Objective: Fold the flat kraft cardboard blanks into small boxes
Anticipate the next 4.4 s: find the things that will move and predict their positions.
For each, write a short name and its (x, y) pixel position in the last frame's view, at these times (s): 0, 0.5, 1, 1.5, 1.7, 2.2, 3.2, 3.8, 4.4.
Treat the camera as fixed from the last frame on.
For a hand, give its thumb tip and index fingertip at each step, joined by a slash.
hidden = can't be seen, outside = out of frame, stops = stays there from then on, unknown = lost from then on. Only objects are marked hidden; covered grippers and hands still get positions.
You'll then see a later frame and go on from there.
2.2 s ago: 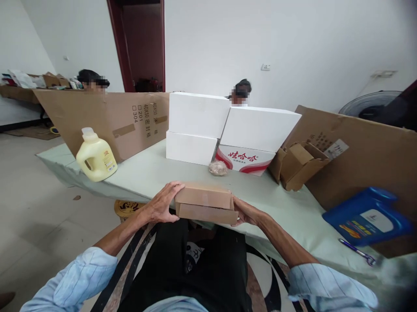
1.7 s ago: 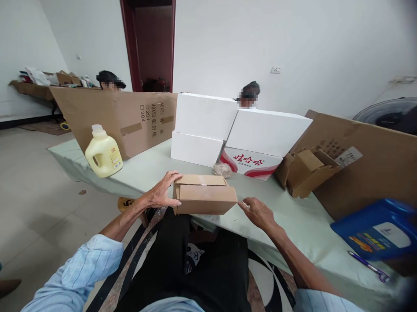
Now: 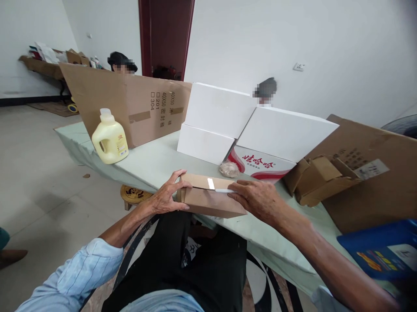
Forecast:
white utility knife: (225, 191) (222, 189) (225, 189) (220, 188) (221, 191) (268, 193) (272, 226) stops
left hand: (187, 207)/(192, 189) (186, 207)/(191, 187) (186, 207)/(191, 188) (186, 206)/(192, 188) (185, 205)/(191, 190) (182, 206)/(191, 187) (183, 197)/(193, 183) (208, 189)/(209, 190) (208, 195)/(209, 200)
right hand: (229, 190)/(231, 192) (227, 186)/(233, 191) (234, 186)/(234, 187) (229, 185)/(226, 189) (233, 186)/(228, 191) (270, 197)/(267, 194) (222, 192)/(218, 190) (218, 191)/(214, 191) (219, 195)/(222, 180)

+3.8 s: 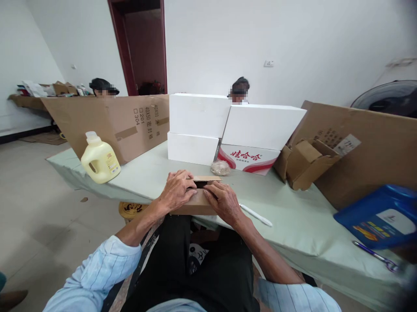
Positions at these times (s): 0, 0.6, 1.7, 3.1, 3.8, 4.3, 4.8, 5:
small kraft cardboard box: (201, 196) (200, 197) (192, 198) (196, 211) stops
left hand: (196, 190)/(197, 191) (194, 195)/(196, 200) (194, 181)/(193, 182) (196, 208)/(196, 209) (194, 201)/(190, 207) (189, 193)/(184, 200) (195, 211)/(191, 216) (195, 214)/(191, 217)
right hand: (205, 190)/(202, 190) (206, 193)/(207, 179) (205, 196)/(204, 184) (204, 217)/(204, 203) (203, 224)/(201, 212) stops

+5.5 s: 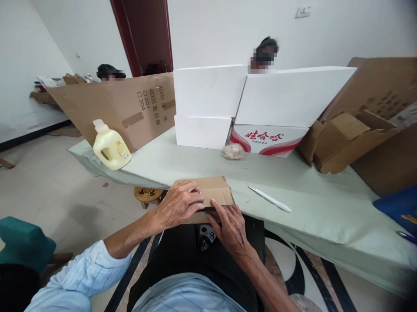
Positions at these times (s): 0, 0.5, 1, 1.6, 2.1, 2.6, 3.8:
small kraft cardboard box: (203, 199) (204, 199) (202, 201) (201, 199) (216, 196) (217, 196) (210, 196)
strip of clear tape: hidden hidden (197, 190) (195, 154) (236, 140) (234, 149) hidden
left hand: (204, 203)/(203, 206) (203, 198)/(199, 207) (199, 189)/(197, 195) (200, 153)/(194, 155) (235, 139)/(234, 142) (235, 147)/(234, 150) unknown
right hand: (210, 211)/(209, 200) (210, 211)/(209, 199) (209, 213)/(208, 201) (215, 212)/(212, 201) (218, 213)/(214, 207) (213, 211)/(212, 208) (215, 208)/(213, 199)

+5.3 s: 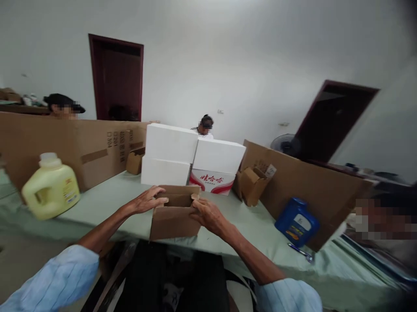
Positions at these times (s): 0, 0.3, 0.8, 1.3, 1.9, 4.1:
small kraft cardboard box: (176, 213) (176, 211) (183, 208) (181, 204) (181, 204) (239, 179)
left hand: (166, 200)/(167, 194) (162, 215)/(168, 196) (156, 223)/(162, 199) (162, 197)/(148, 186) (162, 188)/(147, 175) (160, 217)/(155, 220)
right hand: (191, 215)/(191, 211) (190, 220)/(193, 217) (194, 212)/(199, 205) (197, 207)/(205, 197) (196, 216)/(199, 222) (242, 192)/(242, 196)

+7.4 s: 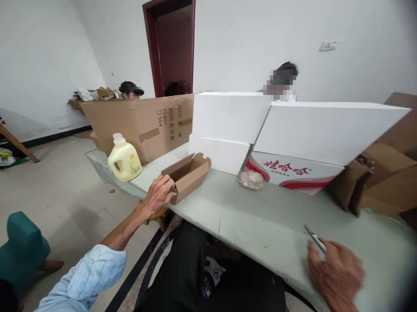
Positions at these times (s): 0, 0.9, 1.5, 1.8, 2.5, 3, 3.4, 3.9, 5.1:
white utility knife: hidden (331, 281) (331, 281) (331, 281) (331, 281) (331, 281) (331, 281) (331, 281) (235, 221)
small kraft cardboard box: (186, 177) (218, 240) (216, 229) (214, 224) (212, 216) (212, 216) (214, 220) (214, 221) (212, 225)
left hand: (174, 192)/(173, 190) (187, 230)/(190, 202) (192, 235)/(196, 204) (194, 217)/(192, 196) (186, 224)/(189, 200) (187, 229)/(183, 205) (187, 236)/(189, 208) (186, 241)/(188, 212) (185, 241)/(188, 208)

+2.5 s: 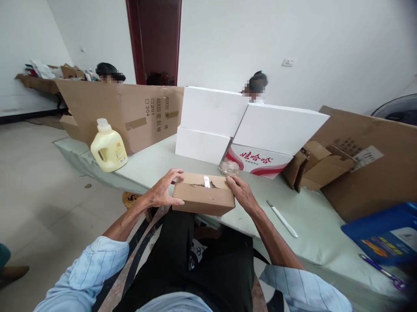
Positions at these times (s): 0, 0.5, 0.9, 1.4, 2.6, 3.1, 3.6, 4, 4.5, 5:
white utility knife: (283, 219) (283, 219) (283, 219) (283, 219) (224, 193) (253, 197) hidden hidden hidden hidden
left hand: (182, 202)/(184, 182) (183, 206)/(178, 187) (183, 212)/(183, 190) (182, 217)/(183, 193) (182, 216)/(183, 189) (180, 217)/(181, 189) (183, 217)/(184, 189) (186, 218)/(188, 189) (186, 216)/(187, 186) (185, 212)/(188, 181)
right hand: (226, 176)/(223, 180) (225, 185)/(222, 177) (229, 186)/(225, 177) (250, 190)/(248, 184) (233, 195)/(229, 197) (257, 200)/(258, 204) (243, 193)/(237, 194) (208, 191)/(213, 201) (211, 187)/(211, 181) (213, 184)/(212, 185)

